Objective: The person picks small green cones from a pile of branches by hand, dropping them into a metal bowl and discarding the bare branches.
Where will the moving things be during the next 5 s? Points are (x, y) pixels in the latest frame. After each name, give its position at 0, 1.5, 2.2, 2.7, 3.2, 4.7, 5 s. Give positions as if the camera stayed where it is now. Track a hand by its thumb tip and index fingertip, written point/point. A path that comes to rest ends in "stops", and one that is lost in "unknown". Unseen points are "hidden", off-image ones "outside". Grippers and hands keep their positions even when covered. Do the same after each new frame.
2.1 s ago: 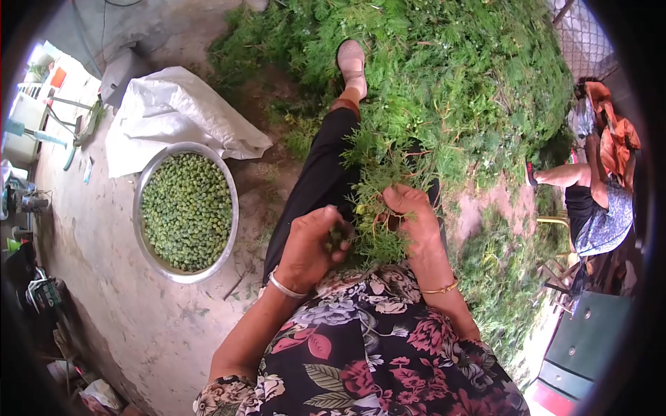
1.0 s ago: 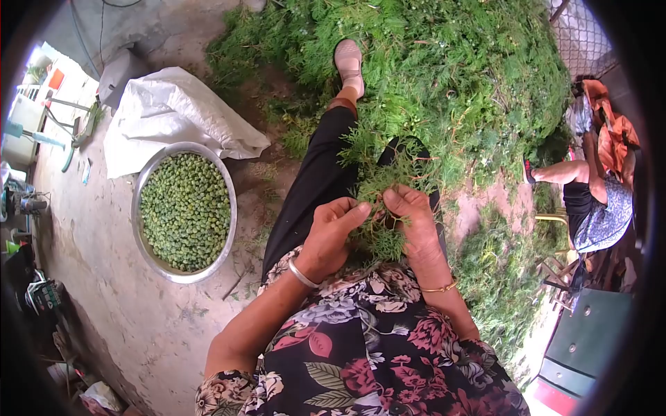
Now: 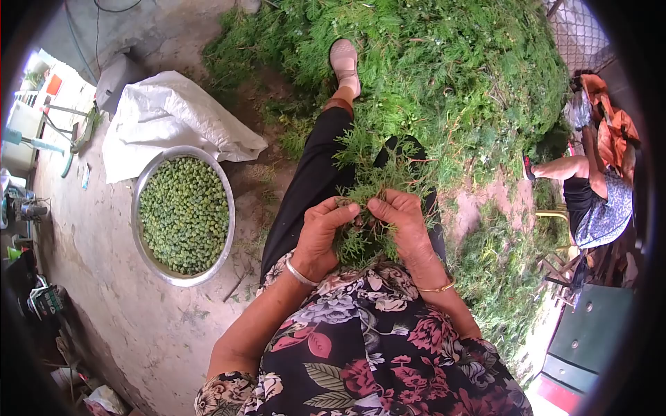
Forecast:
leafy cypress branch: (375, 196) (385, 199) (395, 207) (418, 217) (427, 224) (427, 212) (426, 213)
left hand: (355, 207)/(360, 202) (369, 236)/(371, 222) (325, 219)/(330, 226) (154, 215)/(139, 194) (407, 223)/(407, 210) (384, 178)/(398, 190) (385, 184)/(395, 191)
right hand: (371, 199)/(368, 205) (381, 198)/(377, 201) (417, 182)/(415, 195) (468, 212)/(440, 210) (452, 232)/(430, 228) (450, 208)/(442, 215) (446, 210)/(436, 216)

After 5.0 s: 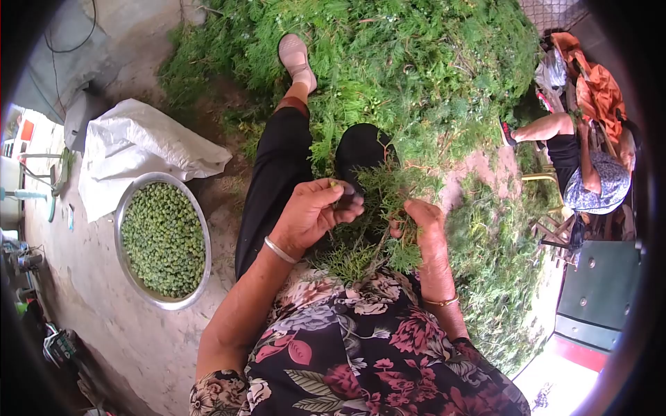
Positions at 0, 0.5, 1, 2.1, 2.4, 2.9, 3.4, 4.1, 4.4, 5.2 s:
leafy cypress branch: (389, 208) (386, 207) (394, 212) (476, 205) (469, 214) (471, 218) hidden hidden hidden hidden
cypress branch with green cones: hidden hidden hidden (382, 218) (382, 218) (384, 199) (364, 205) (369, 194) stops
left hand: (337, 185)/(351, 189) (360, 181)/(361, 170) (382, 210)/(384, 210) (152, 199)/(159, 198) (217, 205)/(202, 179) (378, 255)/(389, 231) (381, 275)/(399, 251) (367, 219)/(370, 215) (368, 217)/(367, 201) (385, 217)/(372, 211)
right hand: (412, 202)/(401, 209) (405, 203)/(396, 211) (403, 196)/(395, 213) (476, 219)/(472, 221) (455, 220)/(458, 228) (475, 222)/(470, 228) (453, 206)/(485, 171) (392, 228)/(393, 221) (390, 224)/(394, 218) (404, 222)/(395, 216)

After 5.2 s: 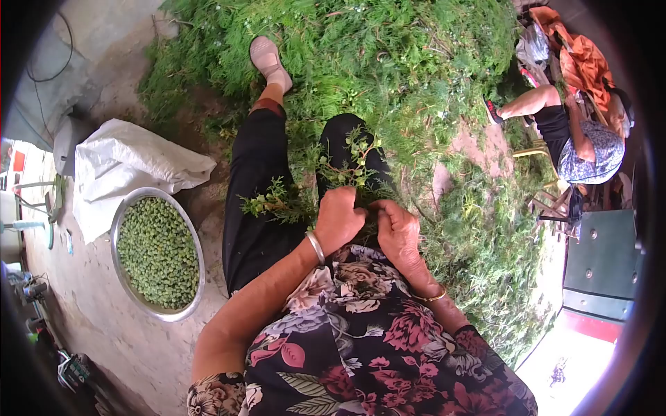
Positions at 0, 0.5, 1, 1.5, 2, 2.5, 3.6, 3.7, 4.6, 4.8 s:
left hand: (365, 208)/(352, 203) (346, 197)/(348, 202) (353, 211)/(350, 210) (349, 204)/(348, 209) (339, 189)/(334, 192) (338, 182)/(340, 180) (341, 190)/(343, 191) (339, 188)/(340, 190) (337, 202)/(332, 206) (332, 203)/(334, 207)
right hand: (385, 211)/(376, 206) (383, 210)/(376, 207) (382, 212)/(375, 208) (377, 209)/(376, 201) (356, 198)/(362, 194) (362, 196)/(367, 193) (349, 190)/(350, 185) (347, 190)/(348, 184) (350, 185)/(352, 181) (356, 175)/(357, 179)

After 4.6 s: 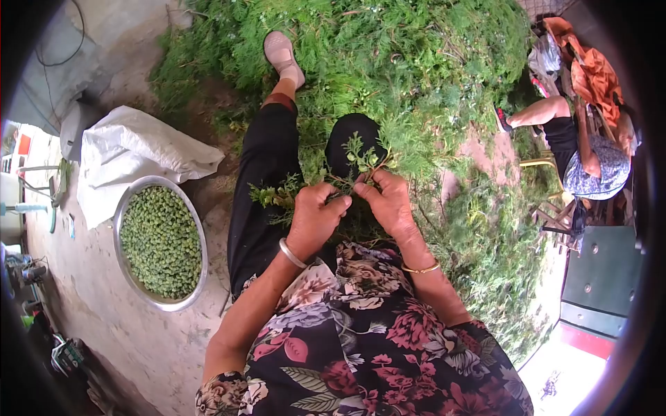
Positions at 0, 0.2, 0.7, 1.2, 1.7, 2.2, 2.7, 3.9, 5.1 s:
cypress branch with green cones: (352, 179) (351, 179) (351, 177) (351, 172) (344, 173) (351, 172) (326, 191) stops
handful of green cones: hidden hidden hidden hidden hidden (336, 197) (337, 192) (349, 210) hidden
left hand: (347, 201)/(340, 205) (342, 201)/(344, 205) (358, 183)/(360, 183) (362, 173)/(357, 191) (361, 188)/(363, 196) (328, 180)/(351, 180) (322, 175)/(344, 176) (331, 196)/(332, 190) (344, 215)/(342, 212)
right hand: (360, 185)/(362, 181) (367, 175)/(367, 179) (371, 185)/(359, 179) (373, 194)/(362, 187) (356, 177)/(358, 184) (372, 172)/(369, 177) (345, 201)/(355, 198) (358, 199)/(355, 196) (346, 200)/(345, 204)

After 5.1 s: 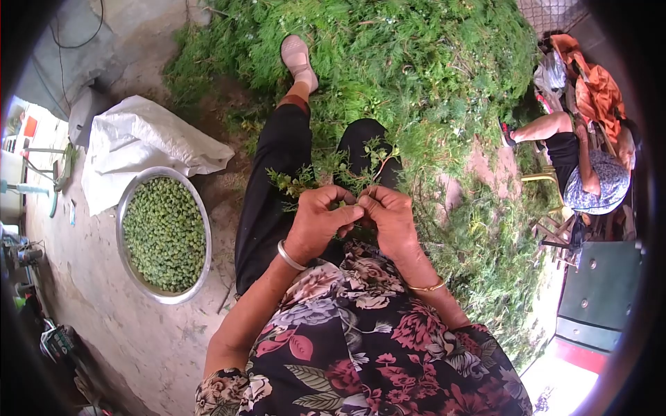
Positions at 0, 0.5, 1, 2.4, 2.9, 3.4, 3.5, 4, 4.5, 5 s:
cypress branch with green cones: (349, 177) (349, 177) (349, 177) (366, 162) (362, 169) (368, 176) (369, 172) (358, 192) (331, 187) (328, 179)
handful of green cones: hidden hidden (318, 217) hidden hidden hidden hidden hidden (279, 216) hidden
left hand: (359, 209)/(356, 208) (361, 210)/(362, 208) (321, 191)/(336, 198) (364, 185)/(362, 171) (354, 184)/(352, 178) (363, 183)/(356, 187) (378, 185)/(367, 179) (286, 128)/(293, 140) (284, 196)/(288, 195) (295, 207)/(297, 210)
right hand: (360, 197)/(359, 201) (365, 189)/(363, 191) (399, 181)/(399, 174) (369, 186)/(370, 184) (361, 200)/(360, 196) (370, 196)/(370, 194) (371, 196)/(372, 196) (376, 187)/(378, 187) (364, 188)/(368, 176) (354, 188)/(363, 188)

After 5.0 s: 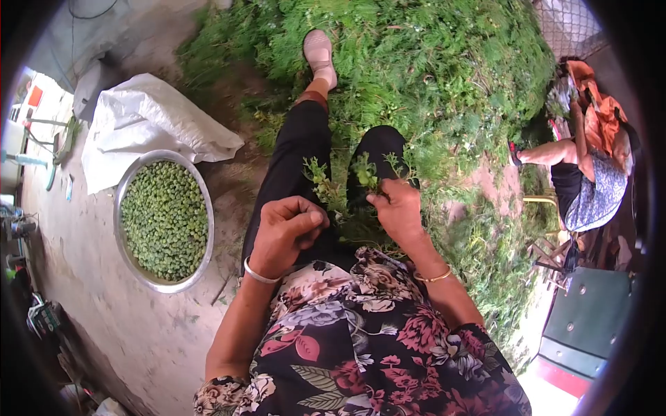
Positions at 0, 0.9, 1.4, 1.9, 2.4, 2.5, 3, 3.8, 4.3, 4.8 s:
cypress branch with green cones: (356, 189) (369, 198) (368, 212) (364, 201) (369, 203) (368, 204) (364, 206) (374, 207) (370, 210) (368, 198)
handful of green cones: hidden hidden hidden hidden (280, 215) (221, 211) hidden hidden hidden hidden
left hand: (318, 214)/(319, 216) (362, 206)/(357, 203) (356, 206)/(355, 212) (357, 216)/(348, 211) (281, 187)/(282, 186) (209, 187)/(217, 188) (256, 180)/(255, 163) (366, 214)/(362, 210) (340, 180)/(343, 186) (357, 219)/(353, 209)
right hand: (374, 198)/(382, 198) (382, 217)/(379, 213) (379, 218)/(381, 218) (375, 217)/(383, 218) (381, 220)/(388, 219) (380, 219)/(385, 218) (375, 217)/(380, 212) stops

